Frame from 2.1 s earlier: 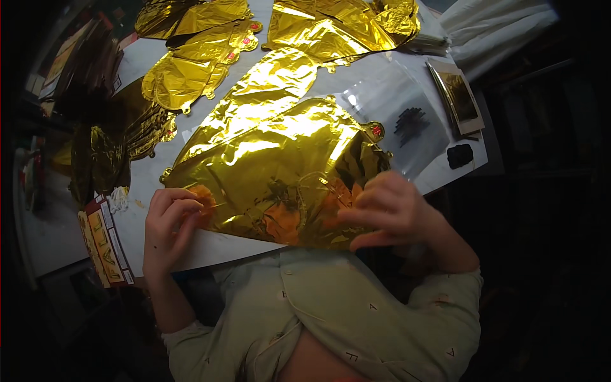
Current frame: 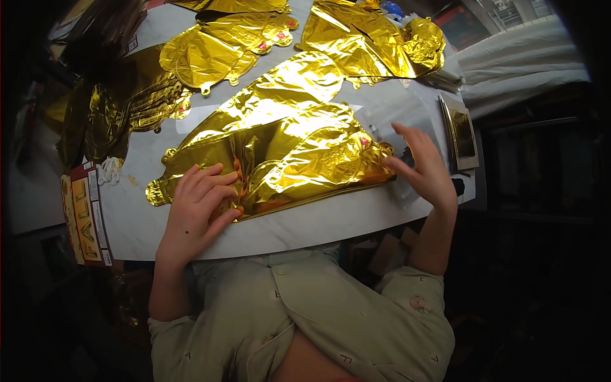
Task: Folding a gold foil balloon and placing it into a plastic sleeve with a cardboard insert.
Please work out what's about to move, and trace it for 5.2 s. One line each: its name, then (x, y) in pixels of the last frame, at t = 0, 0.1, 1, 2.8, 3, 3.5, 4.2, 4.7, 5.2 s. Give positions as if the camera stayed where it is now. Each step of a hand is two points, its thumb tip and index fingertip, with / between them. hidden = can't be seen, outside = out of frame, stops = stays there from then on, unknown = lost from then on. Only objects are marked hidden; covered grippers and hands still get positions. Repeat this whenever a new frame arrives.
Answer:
large gold foil balloon: (272, 153) (276, 152) (277, 155) (277, 158) (276, 161) (278, 164) stops
left hand: (234, 215)/(229, 197) (235, 215)/(229, 196) (234, 212)/(229, 195) (228, 204)/(241, 186) stops
right hand: (387, 156)/(394, 122) (393, 166)/(399, 134) (398, 212)/(392, 197) (370, 210)/(351, 161) (377, 234)/(344, 159) (375, 240)/(371, 199) (376, 228)/(368, 223) (380, 226)/(379, 220) (377, 228)/(374, 221)

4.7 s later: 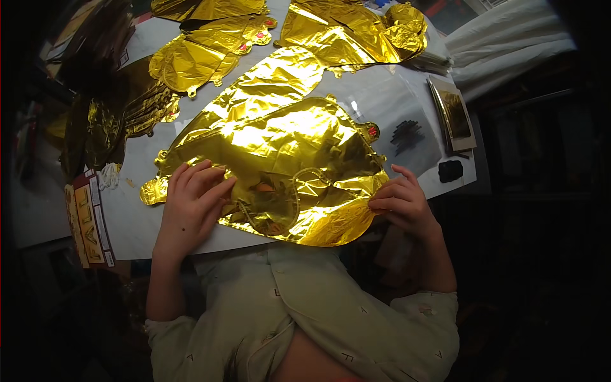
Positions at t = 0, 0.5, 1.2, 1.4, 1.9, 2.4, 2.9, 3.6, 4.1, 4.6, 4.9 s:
large gold foil balloon: (265, 157) (269, 157) (273, 154) (273, 154) (273, 155) (272, 154) (272, 149) (268, 143) stops
left hand: (219, 202)/(232, 181) (232, 190)/(247, 167) (234, 169)/(254, 144) (235, 174)/(255, 148) (237, 180)/(254, 151) (238, 179)/(256, 151) (237, 178)/(256, 150) (225, 173)/(244, 152) (239, 182)/(260, 151) stops
right hand: (375, 213)/(373, 206) (372, 215)/(368, 208) (378, 218)/(371, 187) (380, 217)/(369, 193) (382, 214)/(368, 198) (360, 223)/(355, 206) (373, 188)/(368, 181) (322, 119)/(327, 111) (330, 114)/(329, 100) (393, 194)/(387, 160) (388, 159)/(380, 152)

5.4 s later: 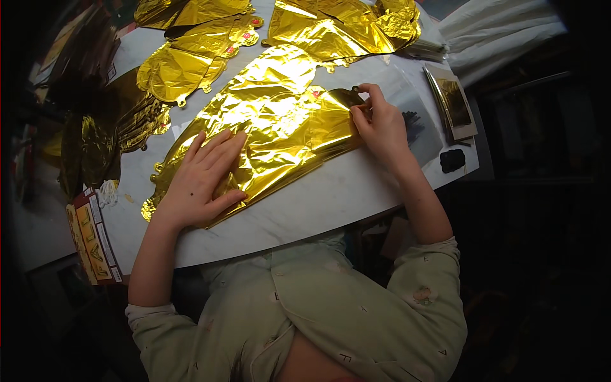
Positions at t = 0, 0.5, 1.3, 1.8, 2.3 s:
right hand: (354, 108)/(359, 95) (312, 138)/(316, 135) (295, 101)/(293, 97) (316, 115)/(310, 99) (308, 169)/(324, 125)

